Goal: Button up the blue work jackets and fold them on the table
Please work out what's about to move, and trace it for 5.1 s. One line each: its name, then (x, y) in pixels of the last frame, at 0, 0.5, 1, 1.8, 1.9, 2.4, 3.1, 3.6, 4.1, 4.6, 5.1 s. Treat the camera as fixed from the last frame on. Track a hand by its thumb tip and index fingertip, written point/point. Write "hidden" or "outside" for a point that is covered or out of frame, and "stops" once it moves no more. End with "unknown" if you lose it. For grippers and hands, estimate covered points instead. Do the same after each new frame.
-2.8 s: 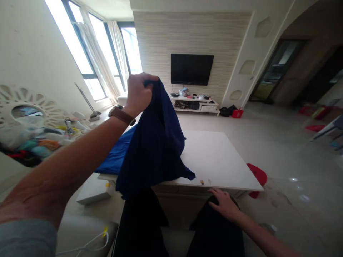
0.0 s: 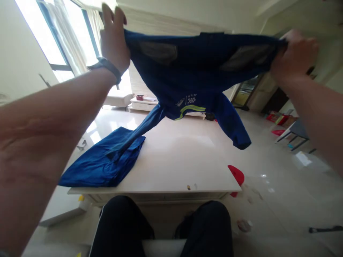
blue work jacket with yellow reflective stripes: (193, 75) (179, 165) (176, 171) (176, 161) (176, 158) stops
right hand: (285, 48)/(282, 70) (224, 187)/(216, 183) (211, 194)/(210, 189) (185, 177)/(186, 169) (184, 171)/(184, 165) (172, 187)/(174, 185) (173, 184)/(173, 185) (174, 182)/(174, 185) (173, 188)/(174, 189) (174, 185)/(175, 187) (183, 181)/(184, 182)

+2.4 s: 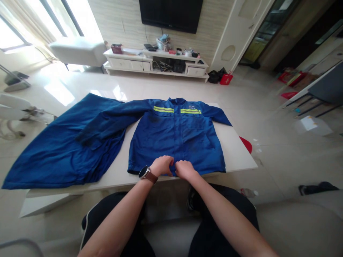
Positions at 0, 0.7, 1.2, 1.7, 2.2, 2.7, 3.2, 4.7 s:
blue work jacket with yellow reflective stripes: (176, 136) (177, 134) (177, 135) (177, 135) (178, 135) (177, 136) (177, 137) (178, 145)
left hand: (170, 178)/(171, 168) (167, 175)/(169, 174) (167, 177)/(169, 173) (167, 177)/(169, 174) (167, 177)/(169, 174) (164, 179)/(165, 175) (172, 159)/(174, 151) (173, 128)/(176, 127)
right hand: (176, 173)/(177, 170) (176, 170)/(176, 170) (177, 168)/(178, 170) (177, 175)/(177, 175) (178, 172)/(179, 175) (189, 166)/(192, 169) (183, 169)/(176, 166) (178, 123)/(180, 125)

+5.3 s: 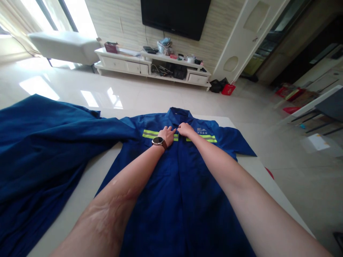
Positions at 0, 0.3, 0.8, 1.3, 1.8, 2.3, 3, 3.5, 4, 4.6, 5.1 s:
blue work jacket with yellow reflective stripes: (180, 170) (184, 169) (183, 169) (182, 168) (184, 168) (192, 182) (191, 193) (189, 190) (191, 191) (188, 186) (189, 187)
left hand: (172, 134)/(176, 130) (173, 133)/(178, 129) (174, 134)/(178, 130) (177, 139)/(181, 128) (177, 138)/(182, 127) (180, 145)/(186, 131) (179, 231)/(178, 201) (177, 212)/(178, 188) (176, 218)/(179, 195) (173, 219)/(178, 201) (173, 220)/(177, 203)
right hand: (178, 130)/(178, 130) (188, 127)/(187, 129) (183, 126)/(182, 124) (182, 125)/(181, 127) (192, 186)/(190, 186) outside (191, 255)/outside outside outside (192, 228)/(189, 214) (216, 211)/(207, 206)

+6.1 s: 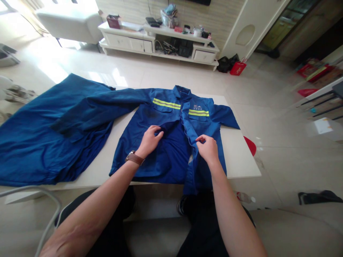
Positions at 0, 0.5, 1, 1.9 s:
left hand: (161, 134)/(163, 130) (137, 127)/(132, 108) (154, 139)/(155, 112) (164, 147)/(173, 128)
right hand: (199, 143)/(196, 141) (222, 136)/(221, 134) (218, 135)/(217, 135) (201, 134)/(202, 132)

